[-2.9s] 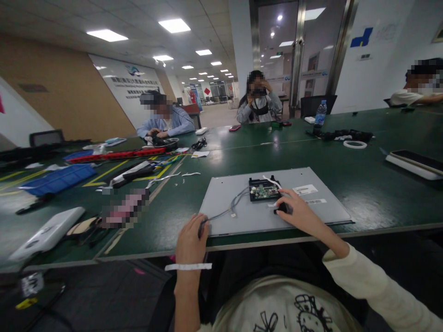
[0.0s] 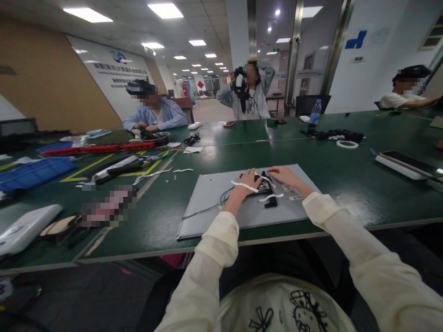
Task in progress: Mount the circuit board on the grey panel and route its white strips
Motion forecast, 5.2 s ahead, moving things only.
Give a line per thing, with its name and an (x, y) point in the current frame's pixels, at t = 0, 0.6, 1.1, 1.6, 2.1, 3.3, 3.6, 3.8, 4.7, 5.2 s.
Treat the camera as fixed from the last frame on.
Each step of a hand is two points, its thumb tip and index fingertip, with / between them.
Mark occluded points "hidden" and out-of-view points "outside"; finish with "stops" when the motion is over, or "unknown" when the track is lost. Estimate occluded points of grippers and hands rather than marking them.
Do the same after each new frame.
white tape strip: (271, 196) (271, 196) (271, 196) (271, 196) (271, 196) (271, 196) (271, 196) (277, 196) (274, 185) (275, 180)
left hand: (261, 178)/(255, 170) (261, 176)/(257, 166) (260, 178)/(266, 176) (260, 178)/(264, 173) (259, 178)/(264, 174) (259, 177)/(262, 177) (260, 178)/(262, 175) (260, 178)/(262, 174) (261, 178)/(262, 176) (269, 163)/(274, 175)
right hand: (270, 172)/(267, 172) (269, 173)/(266, 171) (275, 175)/(269, 169) (276, 177)/(274, 178) (278, 179)/(275, 179) (279, 182)/(278, 184) (279, 189)/(280, 191) (280, 194)/(281, 195) (283, 184)/(282, 184) (282, 179)/(281, 180)

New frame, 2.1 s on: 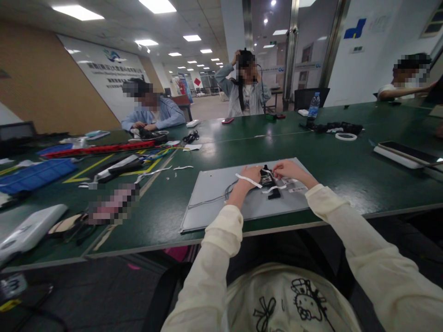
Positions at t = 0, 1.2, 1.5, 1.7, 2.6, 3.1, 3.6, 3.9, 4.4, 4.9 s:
white tape strip: (274, 188) (274, 188) (274, 188) (275, 188) (272, 177) (273, 171) stops
left hand: (259, 172)/(263, 168) (258, 172)/(261, 171) (259, 172)/(261, 170) (259, 172)/(261, 169) (260, 172)/(261, 170) (267, 156)/(273, 168) (276, 172)/(277, 181) (275, 174)/(277, 179) (274, 173)/(275, 177) (274, 172)/(273, 179)
right hand: (277, 172)/(274, 173) (278, 175)/(277, 178) (278, 182)/(279, 184) (279, 187)/(280, 188) (281, 176)/(281, 177) (280, 172)/(280, 173) (281, 175)/(279, 174) (281, 174)/(280, 174) (276, 170)/(273, 173) (278, 173)/(279, 176)

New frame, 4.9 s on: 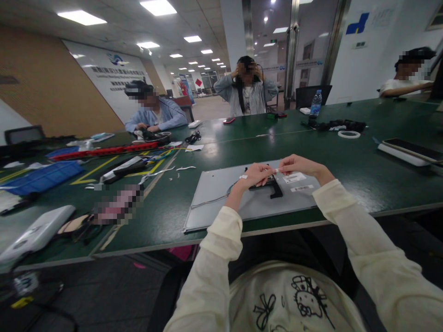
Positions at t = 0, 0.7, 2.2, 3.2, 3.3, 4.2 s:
white tape strip: (248, 179) (248, 179) (248, 179) (248, 179) (248, 179) (251, 195)
white tape strip: (276, 172) (275, 173) (278, 187) (276, 187) (276, 187) hidden
left hand: (276, 171)/(275, 178) (276, 172)/(273, 180) (270, 188)/(269, 193) (271, 190)/(267, 193) (271, 190)/(264, 193) (263, 192)/(260, 195)
right hand: (280, 172)/(281, 175) (279, 177)/(272, 175) (281, 187)/(286, 191) (280, 187)/(290, 188) (282, 186)/(291, 187) (273, 203)/(260, 204)

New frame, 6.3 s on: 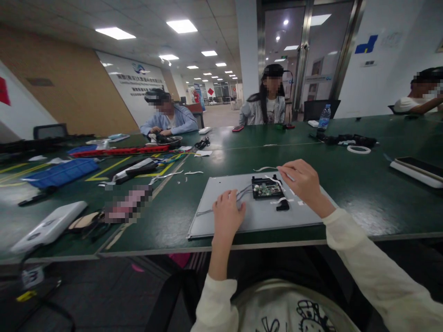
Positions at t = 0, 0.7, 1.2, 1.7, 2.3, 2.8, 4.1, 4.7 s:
grey metal panel: (269, 205) (269, 205) (269, 205) (269, 205) (269, 205) (269, 205) (281, 188) (317, 179)
white tape strip: (266, 169) (238, 191) (236, 197) (237, 197) (240, 202) (238, 200) (323, 160) (323, 160)
left hand: (242, 203)/(239, 192) (237, 206)/(238, 198) (234, 207)/(236, 197) (234, 207)/(239, 197) (237, 202)/(238, 199) (240, 202)/(236, 194) (227, 197)/(231, 192) (237, 200)/(242, 199)
right hand: (283, 173)/(279, 171) (248, 194)/(248, 195) (247, 205)/(249, 206) (248, 208)/(248, 207) (248, 225)/(242, 212) (252, 235)/(245, 214) (258, 202)/(258, 188) (279, 175)/(286, 171)

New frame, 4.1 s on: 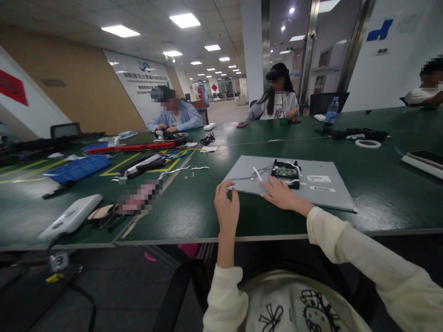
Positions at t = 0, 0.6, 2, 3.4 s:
grey metal panel: (285, 182) (322, 173) (360, 171) (368, 169)
left hand: (232, 191)/(236, 185) (242, 193)/(246, 192) (253, 201)/(259, 203) (255, 202)/(260, 203)
right hand: (262, 195)/(262, 182) (283, 169)/(290, 166) (313, 163)/(309, 160) unknown

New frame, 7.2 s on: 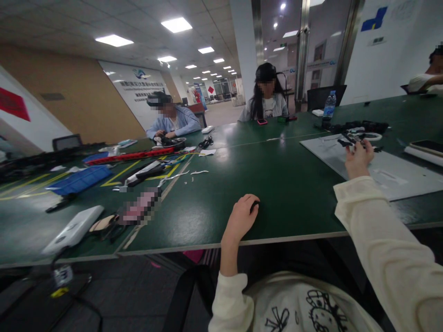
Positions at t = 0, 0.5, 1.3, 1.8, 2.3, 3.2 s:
circuit board in black bracket with cables: (355, 142) (352, 134) (319, 142) (289, 161) (273, 169) (276, 166)
right hand: (356, 146)/(365, 140) (357, 140)/(364, 134) (323, 144)/(325, 138) (296, 162)/(293, 157) (282, 171)/(277, 167) (294, 158)/(291, 159)

